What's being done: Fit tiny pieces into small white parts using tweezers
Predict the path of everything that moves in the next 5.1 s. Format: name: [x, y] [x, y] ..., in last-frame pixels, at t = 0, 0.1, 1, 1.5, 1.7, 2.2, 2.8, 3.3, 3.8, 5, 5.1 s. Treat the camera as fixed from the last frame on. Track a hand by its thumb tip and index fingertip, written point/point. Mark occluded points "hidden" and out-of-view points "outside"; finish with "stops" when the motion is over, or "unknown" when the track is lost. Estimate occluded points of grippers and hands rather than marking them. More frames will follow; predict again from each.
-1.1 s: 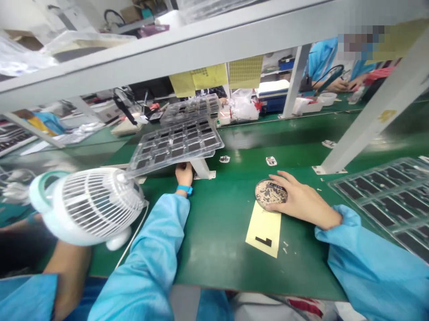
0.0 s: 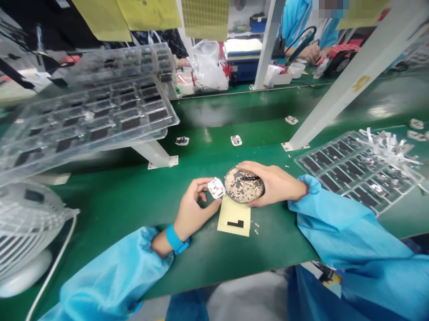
black tweezers: [251, 178] [249, 177] [272, 167] [250, 196] [252, 192] [251, 200] [247, 205] [248, 202] [250, 194] [255, 200] [254, 204]
small white plastic housing: [216, 188] [217, 187] [213, 187] [216, 200] [219, 204] [219, 203] [220, 202] [219, 201] [219, 203] [222, 211] [222, 211]
left hand: [219, 198]/[214, 181] [219, 198]/[215, 178] [219, 197]/[210, 178] [219, 195]/[221, 191] [224, 199]/[225, 194] [223, 201]/[225, 191] [221, 201]/[224, 191] [222, 199]/[223, 190] [222, 201]/[225, 191] [223, 210]/[229, 203] [224, 210]/[229, 203]
right hand: [250, 204]/[237, 166] [250, 202]/[235, 167] [261, 174]/[255, 174] [242, 207]/[241, 204] [242, 204]/[239, 200] [237, 208]/[234, 203] [234, 210]/[232, 207] [236, 206]/[232, 203] [242, 202]/[242, 202] [242, 208]/[239, 206] [241, 211]/[237, 209]

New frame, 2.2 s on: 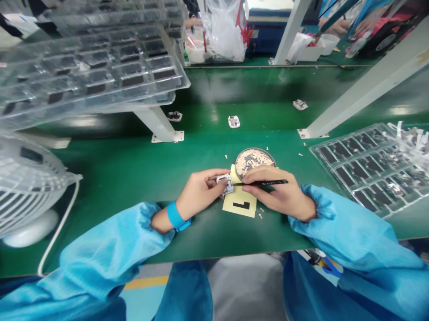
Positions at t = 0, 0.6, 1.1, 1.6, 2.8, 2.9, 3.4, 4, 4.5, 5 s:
black tweezers: [263, 183] [257, 188] [259, 185] [262, 177] [267, 183] [266, 188] [257, 191] [264, 187] [262, 185] [257, 173]
small white plastic housing: [225, 184] [225, 183] [225, 182] [225, 184] [227, 192] [227, 191] [226, 190] [227, 189] stops
left hand: [229, 182]/[231, 173] [227, 182]/[231, 173] [228, 180]/[230, 171] [228, 181]/[231, 173] [229, 191]/[235, 184] [229, 191]/[235, 184] [228, 189]/[234, 183] [225, 193]/[234, 181] [229, 194]/[236, 180] [229, 191]/[236, 178]
right hand: [246, 189]/[244, 184] [241, 191]/[240, 188] [244, 188]/[242, 184] [251, 185]/[252, 184] [252, 190]/[249, 187] [251, 193]/[247, 190] [248, 196]/[243, 194] [248, 195]/[246, 190] [242, 193]/[242, 185] [241, 178]/[244, 175]

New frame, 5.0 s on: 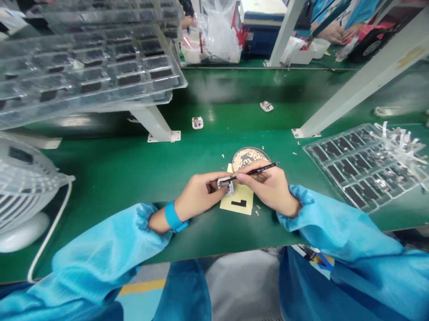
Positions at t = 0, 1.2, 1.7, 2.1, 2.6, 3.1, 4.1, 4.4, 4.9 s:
black tweezers: [253, 171] hidden [388, 149] [393, 150] [258, 172] [246, 169] [248, 168] [246, 170] [246, 171]
small white plastic housing: [226, 185] [221, 180] [218, 181] [217, 181] [219, 179] [223, 175] [226, 177] stops
small dark display panel: hidden hidden hidden hidden [248, 171] [225, 175] [228, 177] stops
left hand: [226, 190]/[233, 176] [229, 176]/[224, 171] [223, 172]/[221, 174] [212, 165]/[224, 170] [221, 171]/[224, 170] [222, 186]/[224, 162] [229, 187]/[228, 165] stops

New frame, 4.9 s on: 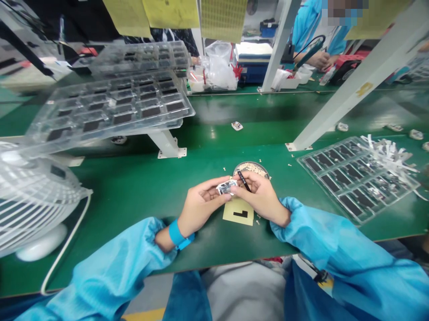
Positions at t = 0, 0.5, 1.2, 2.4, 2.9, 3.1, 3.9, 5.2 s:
black tweezers: [244, 181] [240, 182] [246, 181] [243, 189] [256, 172] [254, 174] [249, 176] [261, 168]
small white plastic housing: [227, 187] [227, 189] [226, 189] [226, 185] [241, 172] [242, 172] [242, 173] [187, 133]
left hand: [230, 198]/[229, 179] [229, 194]/[231, 178] [225, 192]/[231, 180] [225, 186]/[232, 173] [232, 177]/[240, 167] stops
right hand: [230, 192]/[233, 180] [223, 193]/[233, 190] [232, 186]/[232, 184] [235, 191]/[232, 190] [244, 176]/[244, 170] [243, 177]/[242, 172] [241, 178]/[238, 176] [252, 170]/[248, 165]

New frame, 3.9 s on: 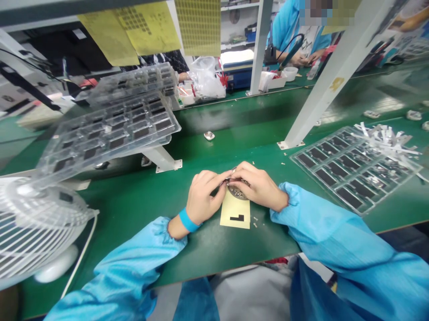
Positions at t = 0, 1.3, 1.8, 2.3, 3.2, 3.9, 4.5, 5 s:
black tweezers: [240, 181] [252, 171] [258, 166] [244, 191] [244, 197] [246, 196] [251, 193] [248, 195]
small white plastic housing: [227, 180] [173, 149] stops
small white plastic housing: [146, 161] [146, 161] [146, 161] [126, 169] [225, 207] [224, 204] stops
right hand: [232, 183]/[230, 182] [243, 174]/[239, 170] [248, 167]/[252, 174] [235, 201]/[237, 196] [235, 208]/[235, 205] [237, 203]/[232, 200] [237, 201]/[234, 196] [235, 204]/[232, 199]

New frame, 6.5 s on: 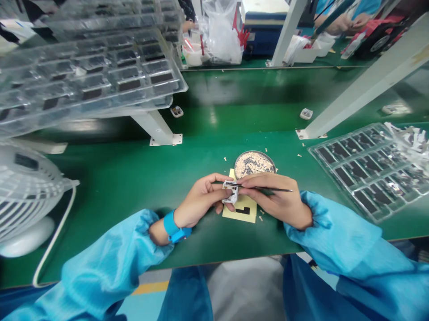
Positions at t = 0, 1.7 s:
black tweezers: [260, 187] [413, 142]
right hand: [244, 193]/[241, 189] [386, 144]/[396, 147]

